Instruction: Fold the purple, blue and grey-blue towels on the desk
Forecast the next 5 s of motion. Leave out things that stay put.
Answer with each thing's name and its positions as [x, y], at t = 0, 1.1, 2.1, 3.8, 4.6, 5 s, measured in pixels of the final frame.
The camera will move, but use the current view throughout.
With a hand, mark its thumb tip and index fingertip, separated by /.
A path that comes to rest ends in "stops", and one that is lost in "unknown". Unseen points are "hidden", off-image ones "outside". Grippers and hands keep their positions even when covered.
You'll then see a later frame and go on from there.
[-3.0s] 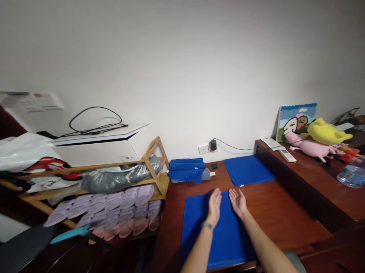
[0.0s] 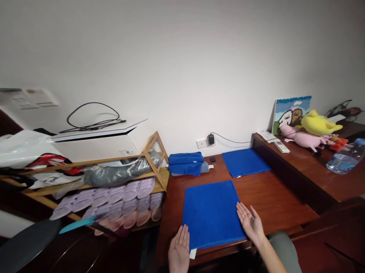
blue towel: [212, 213] [212, 213] [212, 213] [218, 215] [242, 233] [260, 235]
left hand: [179, 236]/[179, 225] [231, 211]/[238, 207] [193, 189]/[193, 182] unknown
right hand: [247, 208]/[242, 202] [236, 180]/[232, 177] [238, 185]/[233, 181] [263, 233]/[258, 230] [302, 211]/[298, 204] [342, 219]/[335, 207]

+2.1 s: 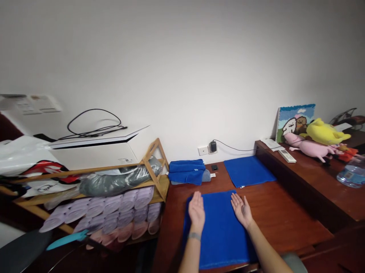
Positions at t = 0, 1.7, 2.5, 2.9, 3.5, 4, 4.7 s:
blue towel: [218, 227] [224, 233] [259, 272] [292, 271] [257, 160] [247, 165] [248, 173]
right hand: [242, 196]/[237, 192] [273, 257]/[268, 252] [322, 235]/[314, 225] outside/[359, 231] [284, 142]/[280, 143] [273, 175]/[270, 172] [266, 187]/[264, 184]

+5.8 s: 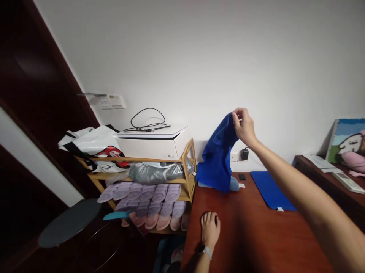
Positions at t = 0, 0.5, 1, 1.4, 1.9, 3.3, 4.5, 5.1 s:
blue towel: [218, 158] outside [248, 247] [244, 242] [249, 247] [252, 262] [256, 254] [256, 254]
right hand: [233, 114]/[232, 113] outside [328, 240]/[328, 240] [307, 269]/[298, 262] outside [320, 242]/[313, 236] [299, 227]/[295, 218] [295, 225]/[294, 216]

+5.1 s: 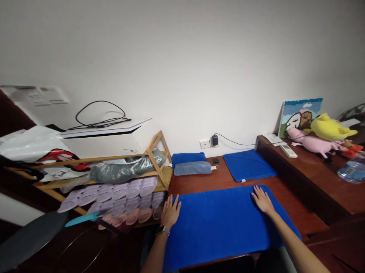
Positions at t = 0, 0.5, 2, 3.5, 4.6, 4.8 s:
left hand: [179, 203]/[177, 196] [218, 198]/[218, 189] [182, 204]/[179, 195] [177, 203]/[175, 195] [177, 230]/[175, 218] [194, 226]/[196, 219]
right hand: [252, 193]/[253, 187] [224, 187]/[221, 186] [269, 181]/[264, 181] [273, 181]/[272, 181] [294, 210]/[290, 206] [277, 191]/[277, 190]

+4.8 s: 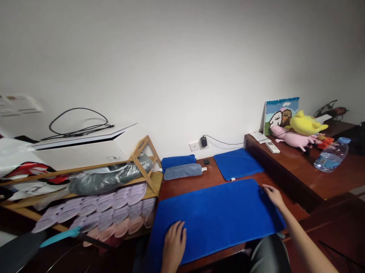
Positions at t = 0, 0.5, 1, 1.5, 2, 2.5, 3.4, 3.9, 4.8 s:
blue towel: [214, 220] [215, 216] [213, 215] [192, 227] [180, 236] [177, 237] [219, 211] [202, 223] [201, 224]
right hand: [263, 186]/[263, 186] [252, 181]/[253, 180] [248, 177]/[248, 176] [181, 185]/[178, 186] [161, 207]/[157, 208] [159, 200]/[160, 200] [227, 146]/[226, 144] [181, 208]/[178, 205] [218, 200]/[217, 194]

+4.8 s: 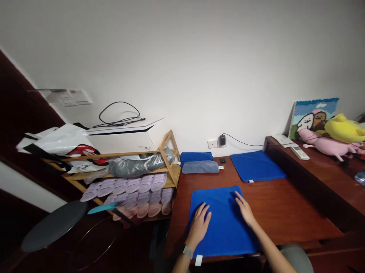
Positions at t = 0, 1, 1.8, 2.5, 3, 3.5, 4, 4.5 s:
left hand: [211, 211]/[210, 204] [217, 186]/[220, 182] [209, 185]/[211, 181] [187, 190]/[191, 185] [185, 203]/[188, 197] [195, 210]/[195, 203] [198, 218]/[200, 210] [212, 216]/[212, 211]
right hand: [236, 197]/[234, 191] [241, 184]/[236, 181] [242, 184]/[237, 181] [241, 183]/[236, 181] [245, 196]/[240, 192] [247, 206]/[240, 201] [245, 218]/[238, 213] [254, 218]/[248, 213]

